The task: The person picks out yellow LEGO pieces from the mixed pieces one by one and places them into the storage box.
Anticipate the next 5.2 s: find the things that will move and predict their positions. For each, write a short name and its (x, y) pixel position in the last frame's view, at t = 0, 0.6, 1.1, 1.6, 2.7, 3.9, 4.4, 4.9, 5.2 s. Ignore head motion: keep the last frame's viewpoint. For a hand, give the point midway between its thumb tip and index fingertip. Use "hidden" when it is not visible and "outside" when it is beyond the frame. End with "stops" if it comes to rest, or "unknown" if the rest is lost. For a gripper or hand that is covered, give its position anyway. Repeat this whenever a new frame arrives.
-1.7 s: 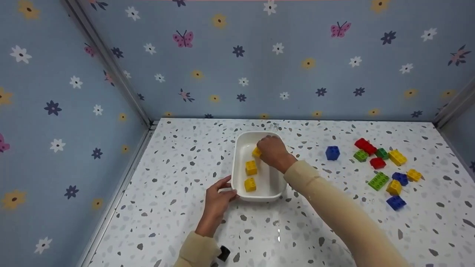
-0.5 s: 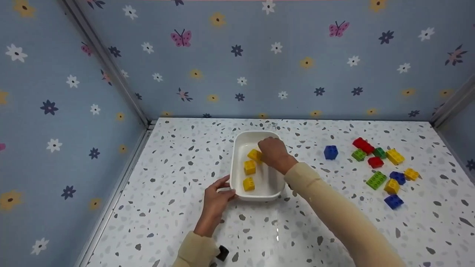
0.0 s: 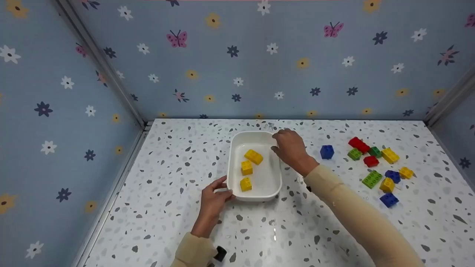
long yellow LEGO brick: (390, 155) (390, 155) (390, 155) (390, 155) (390, 155) (389, 155) (392, 152) (385, 142) (373, 140)
right hand: (267, 139) (295, 137) (322, 140) (345, 144) (389, 152) (391, 157) (395, 152) (385, 142) (373, 140)

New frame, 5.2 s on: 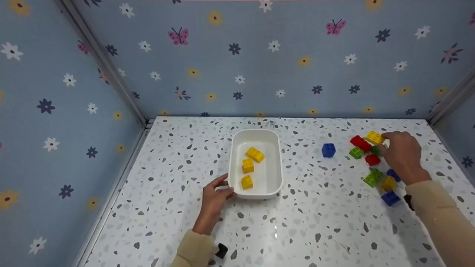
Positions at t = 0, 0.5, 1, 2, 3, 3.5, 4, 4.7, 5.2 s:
long yellow LEGO brick: (375, 138) (350, 136) (331, 137) (304, 141) (278, 150) (269, 158) (265, 162) (261, 168) (259, 169)
right hand: (375, 138) (350, 136) (331, 136) (304, 140) (277, 148) (269, 155) (265, 159) (262, 163) (260, 163)

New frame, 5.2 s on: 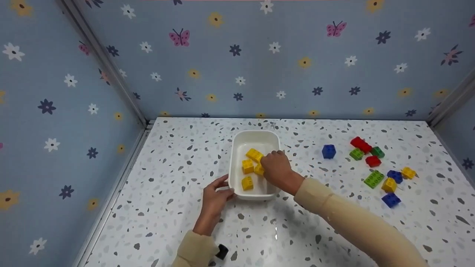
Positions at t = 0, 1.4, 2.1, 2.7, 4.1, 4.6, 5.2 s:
right hand: (260, 164) (269, 156) (294, 149) (310, 153) (358, 165) (371, 170) (383, 178)

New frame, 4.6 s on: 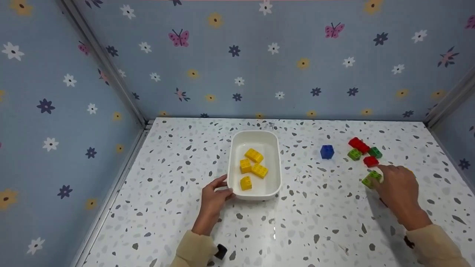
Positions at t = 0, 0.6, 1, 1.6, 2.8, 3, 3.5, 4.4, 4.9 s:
square yellow LEGO brick: (387, 185) (387, 185) (387, 184) (386, 184) (354, 161) (347, 159) (328, 155) (302, 153) (285, 156)
right hand: (369, 170) (381, 178) (379, 179) (379, 180) (348, 159) (340, 156) (321, 152) (295, 152) (278, 153)

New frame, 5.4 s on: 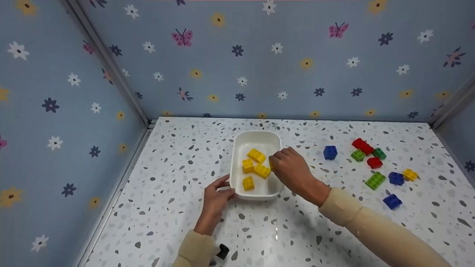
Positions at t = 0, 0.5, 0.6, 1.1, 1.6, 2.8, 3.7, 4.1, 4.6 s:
square yellow LEGO brick: (272, 164) (263, 171) (263, 172) (261, 180) (260, 185) stops
right hand: (266, 161) (258, 169) (257, 170) (255, 175) (254, 179) (267, 169) (303, 160) (317, 160) (335, 160)

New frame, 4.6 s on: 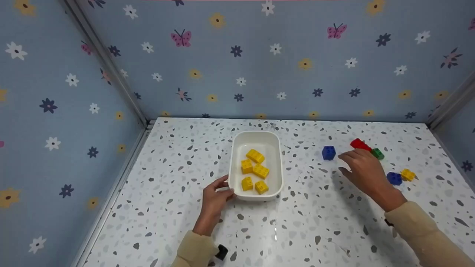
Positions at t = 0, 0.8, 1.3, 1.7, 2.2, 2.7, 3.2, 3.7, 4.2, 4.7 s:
small yellow LEGO brick: (407, 175) (407, 175) (407, 175) (407, 175) (407, 175) (406, 174) (406, 172) (399, 161) (377, 153) (350, 149)
right hand: (334, 160) (369, 159) (388, 158) (398, 161) (403, 169) (402, 171) (404, 169) (393, 158) (370, 149) (344, 146)

